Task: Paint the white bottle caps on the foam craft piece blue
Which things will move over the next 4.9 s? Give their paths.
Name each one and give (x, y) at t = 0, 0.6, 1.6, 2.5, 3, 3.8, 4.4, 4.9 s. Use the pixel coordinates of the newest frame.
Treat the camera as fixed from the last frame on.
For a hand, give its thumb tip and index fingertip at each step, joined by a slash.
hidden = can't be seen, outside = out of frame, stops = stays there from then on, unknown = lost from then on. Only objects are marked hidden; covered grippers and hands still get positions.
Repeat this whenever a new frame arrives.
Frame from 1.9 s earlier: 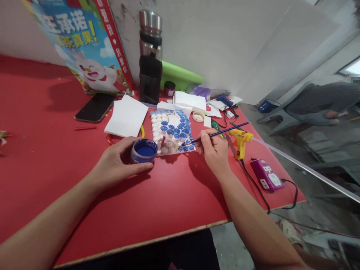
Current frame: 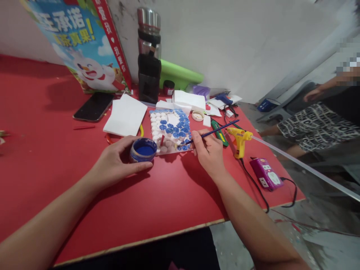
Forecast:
small jar of blue paint: (143, 151) (143, 151) (149, 160) (150, 161) (153, 168) (149, 170) stops
blue-handled paintbrush: (211, 132) (218, 130) (205, 143) (202, 146) (208, 141) (201, 141) (199, 145) (198, 147)
left hand: (153, 162)/(147, 144) (153, 162)/(147, 145) (157, 174)/(156, 149) (158, 175)/(158, 152) (157, 185)/(160, 157) (143, 154)/(145, 152) (146, 154)/(140, 155) (143, 153)/(140, 153)
right hand: (194, 133)/(193, 143) (197, 129)/(198, 139) (185, 146)/(184, 148) (179, 152)/(177, 156) (192, 142)/(188, 146) (173, 144)/(169, 147) (166, 148)/(163, 152) (164, 149)/(160, 152)

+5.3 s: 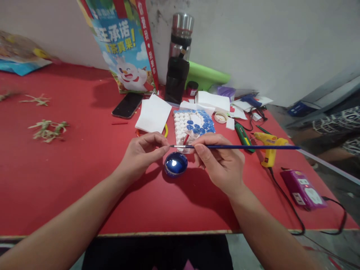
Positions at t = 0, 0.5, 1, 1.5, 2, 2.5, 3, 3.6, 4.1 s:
blue-handled paintbrush: (235, 147) (234, 146) (234, 146) (287, 129) (297, 128) (293, 128) (292, 130) (289, 130) (287, 129)
left hand: (171, 148)/(166, 149) (172, 148)/(169, 147) (171, 147)/(166, 149) (167, 144)/(163, 145) (165, 139)/(164, 140) (167, 139)/(164, 137) (139, 147)/(145, 149) (162, 139)/(160, 145) (165, 147)/(161, 149)
right hand: (197, 147)/(193, 150) (198, 146)/(195, 149) (198, 146)/(195, 148) (264, 117)/(258, 123) (280, 115)/(270, 120) (270, 115)/(261, 120) (269, 114)/(259, 122) (263, 115)/(251, 121) (261, 115)/(250, 121)

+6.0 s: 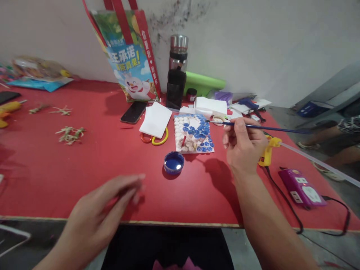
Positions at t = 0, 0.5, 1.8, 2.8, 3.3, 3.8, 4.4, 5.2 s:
small jar of blue paint: (173, 164) (173, 163) (179, 156) (179, 157) (178, 157) (178, 157) (180, 158) (181, 161)
blue-handled paintbrush: (260, 127) (256, 126) (230, 140) (226, 140) (264, 122) (245, 127) (240, 128) (230, 130)
left hand: (137, 200)/(137, 182) (177, 174)/(172, 153) (181, 165)/(184, 147) (180, 166)/(183, 146) (181, 168)/(183, 148) (184, 167)/(184, 148) (185, 169)/(186, 151) (186, 172)/(187, 154)
right hand: (238, 117)/(233, 123) (240, 118)/(238, 124) (200, 145)/(196, 148) (198, 145)/(194, 150) (253, 114)/(245, 128) (229, 122)/(227, 134) (222, 126)/(220, 138) (214, 130)/(214, 139)

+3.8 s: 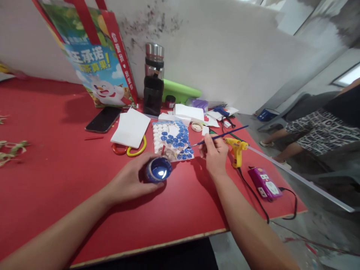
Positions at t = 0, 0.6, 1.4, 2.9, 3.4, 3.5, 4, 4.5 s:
small jar of blue paint: (158, 170) (160, 171) (162, 174) (162, 176) stops
blue-handled paintbrush: (219, 136) (216, 137) (208, 139) (205, 139) (206, 141) (205, 141) (219, 150) (207, 155)
left hand: (164, 181)/(164, 159) (166, 183)/(167, 162) (167, 186)/(168, 165) (168, 188)/(171, 166) (169, 188)/(170, 166) (169, 188)/(171, 166) (168, 189)/(170, 167) (166, 191)/(170, 166)
right hand: (205, 132)/(205, 143) (200, 135)/(199, 146) (193, 139)/(194, 148) (190, 141)/(191, 149) (189, 143)/(189, 150) (187, 143)/(188, 151) (195, 150)/(194, 155) (186, 155)/(184, 160)

